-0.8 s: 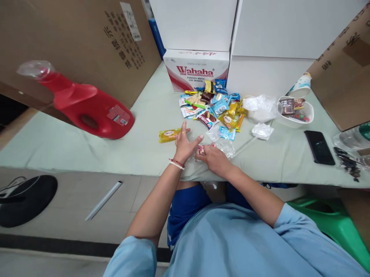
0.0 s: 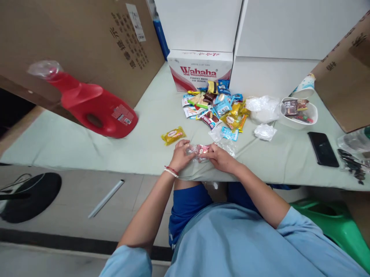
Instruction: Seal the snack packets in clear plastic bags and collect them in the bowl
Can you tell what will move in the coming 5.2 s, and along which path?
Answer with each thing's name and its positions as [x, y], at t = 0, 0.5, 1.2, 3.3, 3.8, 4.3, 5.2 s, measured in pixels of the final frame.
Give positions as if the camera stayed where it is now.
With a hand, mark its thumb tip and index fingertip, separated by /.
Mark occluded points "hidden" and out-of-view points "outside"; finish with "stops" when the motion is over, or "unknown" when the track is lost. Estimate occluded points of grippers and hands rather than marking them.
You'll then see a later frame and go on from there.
red-brown snack packet: [203, 151] [207, 150] [212, 150] [311, 111] [307, 111] [303, 111] [299, 115]
clear plastic bag: [203, 151] [208, 149] [216, 148] [311, 111] [307, 111] [303, 111] [299, 115]
left hand: [195, 152]/[192, 149] [194, 152]/[197, 152] [208, 154]/[211, 153] [201, 167]/[205, 167] [203, 169]/[207, 165] stops
right hand: [208, 157]/[199, 158] [208, 158]/[203, 162] [221, 150]/[222, 143] [316, 102]/[315, 102] unknown

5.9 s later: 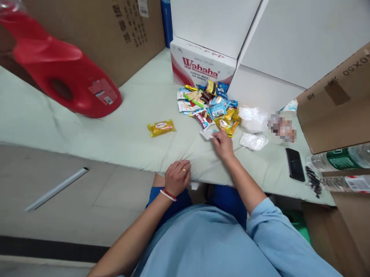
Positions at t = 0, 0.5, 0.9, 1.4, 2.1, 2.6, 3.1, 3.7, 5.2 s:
clear plastic bag: [208, 133] [202, 169] [200, 165] [203, 161] [197, 161] [194, 159] [200, 156] [204, 157] [192, 170]
left hand: [188, 167]/[192, 165] [194, 159]/[193, 160] [187, 154]/[183, 155] [191, 157]/[189, 163] [191, 159]/[188, 166] [190, 160]/[188, 167] [180, 154]/[175, 159] [175, 157]/[172, 161] [162, 185]/[162, 185]
right hand: [212, 137]/[211, 137] [213, 161]/[217, 163] [213, 164]/[216, 168] [219, 164]/[221, 168] [203, 173]/[203, 168] [205, 166]/[204, 166] [222, 152]/[224, 152] [246, 156]/[244, 157] [213, 151]/[212, 152]

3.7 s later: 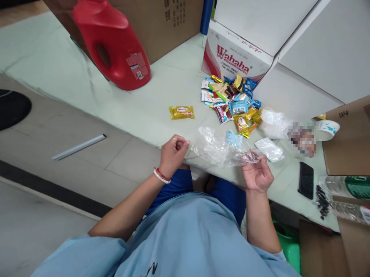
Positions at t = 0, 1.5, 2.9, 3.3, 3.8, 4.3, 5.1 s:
clear plastic bag: [219, 150] [203, 160] [215, 157] [217, 160] [221, 154] [214, 148] [213, 146]
left hand: [193, 143]/[188, 146] [175, 166]/[174, 167] [191, 133]/[189, 133] [206, 148]/[209, 145] [206, 142]/[207, 131] [202, 140]/[204, 127] [202, 140]/[203, 128]
right hand: [262, 159]/[260, 159] [228, 146]/[225, 148] [239, 144]/[242, 142] [234, 143]/[237, 141] [240, 141]/[243, 133] [238, 125]/[236, 124] [212, 90]/[214, 83]

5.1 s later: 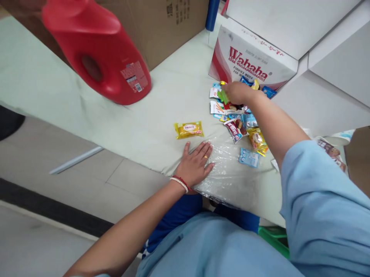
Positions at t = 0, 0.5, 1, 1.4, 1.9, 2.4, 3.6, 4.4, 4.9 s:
clear plastic bag: [227, 172] [226, 168] [225, 170] [222, 169] [219, 168] [225, 175] [224, 177] [220, 178] [227, 180]
green-edged wafer packet: [224, 96] [242, 94] [232, 164] [230, 163] [225, 161] [226, 170] stops
green-edged wafer packet: hidden [224, 100] [224, 100] [224, 100] [224, 100] [222, 102] [222, 169] [231, 173] [231, 173]
left hand: [214, 163]/[214, 148] [214, 163]/[214, 148] [215, 165]/[214, 148] [213, 169]/[212, 149] [214, 172]/[210, 150] [213, 174]/[210, 149] [214, 178]/[208, 155] [187, 166]/[195, 154] [200, 179]/[206, 169]
right hand: [223, 99]/[224, 91] [235, 98]/[239, 82] [239, 176]/[238, 162] [232, 172]/[228, 159] [225, 170]/[223, 158] [226, 110]/[222, 100] [221, 177]/[221, 160] [238, 211]/[233, 199] [260, 194]/[254, 191]

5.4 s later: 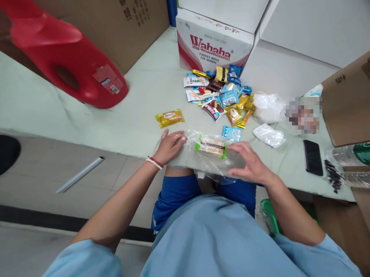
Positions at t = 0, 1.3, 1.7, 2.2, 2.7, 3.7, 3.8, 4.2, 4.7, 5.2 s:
clear plastic bag: [208, 154] [206, 143] [208, 142] [211, 142] [206, 142] [208, 148] [213, 149] [216, 149] [208, 145] [205, 146]
green-edged wafer packet: [212, 148] [212, 148] [216, 149] [216, 149] [217, 150] [207, 147] [211, 149] [214, 150] [206, 145] [204, 146]
left hand: [182, 140]/[186, 142] [170, 139]/[168, 133] [209, 147]/[214, 144] [209, 147]/[212, 143] [209, 147]/[213, 143] [197, 141]/[196, 143] [205, 143]/[207, 146] [210, 152]/[212, 145] [211, 153]/[214, 146] [206, 145]/[200, 139]
right hand: [226, 171]/[224, 150] [230, 144]/[230, 148] [232, 137]/[232, 136] [212, 120]/[213, 122] [212, 129]/[210, 130] [209, 160]/[200, 150] [210, 161]/[202, 153] [231, 148]/[233, 142] [216, 141]/[217, 144] [213, 145]/[211, 148]

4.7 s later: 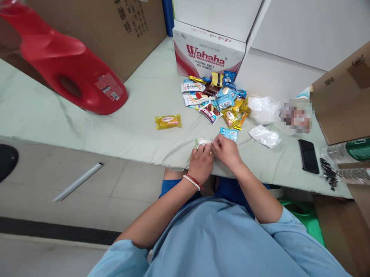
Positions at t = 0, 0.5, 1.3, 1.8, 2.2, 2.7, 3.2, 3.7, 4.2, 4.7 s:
clear plastic bag: [206, 146] [203, 147] [290, 128] [296, 120] [300, 114] [305, 108] [308, 114] stops
green-edged wafer packet: [205, 146] [203, 148] [289, 130] [295, 122] [299, 116] [305, 109] [309, 116] stops
green-edged wafer packet: [205, 144] [203, 146] [290, 127] [295, 119] [300, 114] [305, 107] [308, 115] stops
folded clear plastic bag: [265, 136] [265, 136] [265, 136] [265, 136] [265, 136] [265, 136] [259, 133] [223, 162] [222, 160] [222, 165]
left hand: [210, 155]/[212, 148] [205, 147]/[198, 141] [203, 153]/[202, 145] [201, 152]/[203, 150] [201, 152]/[202, 150] [201, 152]/[202, 150] [200, 153]/[203, 151] [219, 166]/[216, 164] [220, 164]/[216, 166] [223, 170]/[220, 176]
right hand: [214, 143]/[215, 145] [211, 147]/[209, 149] [296, 130]/[299, 127] unknown

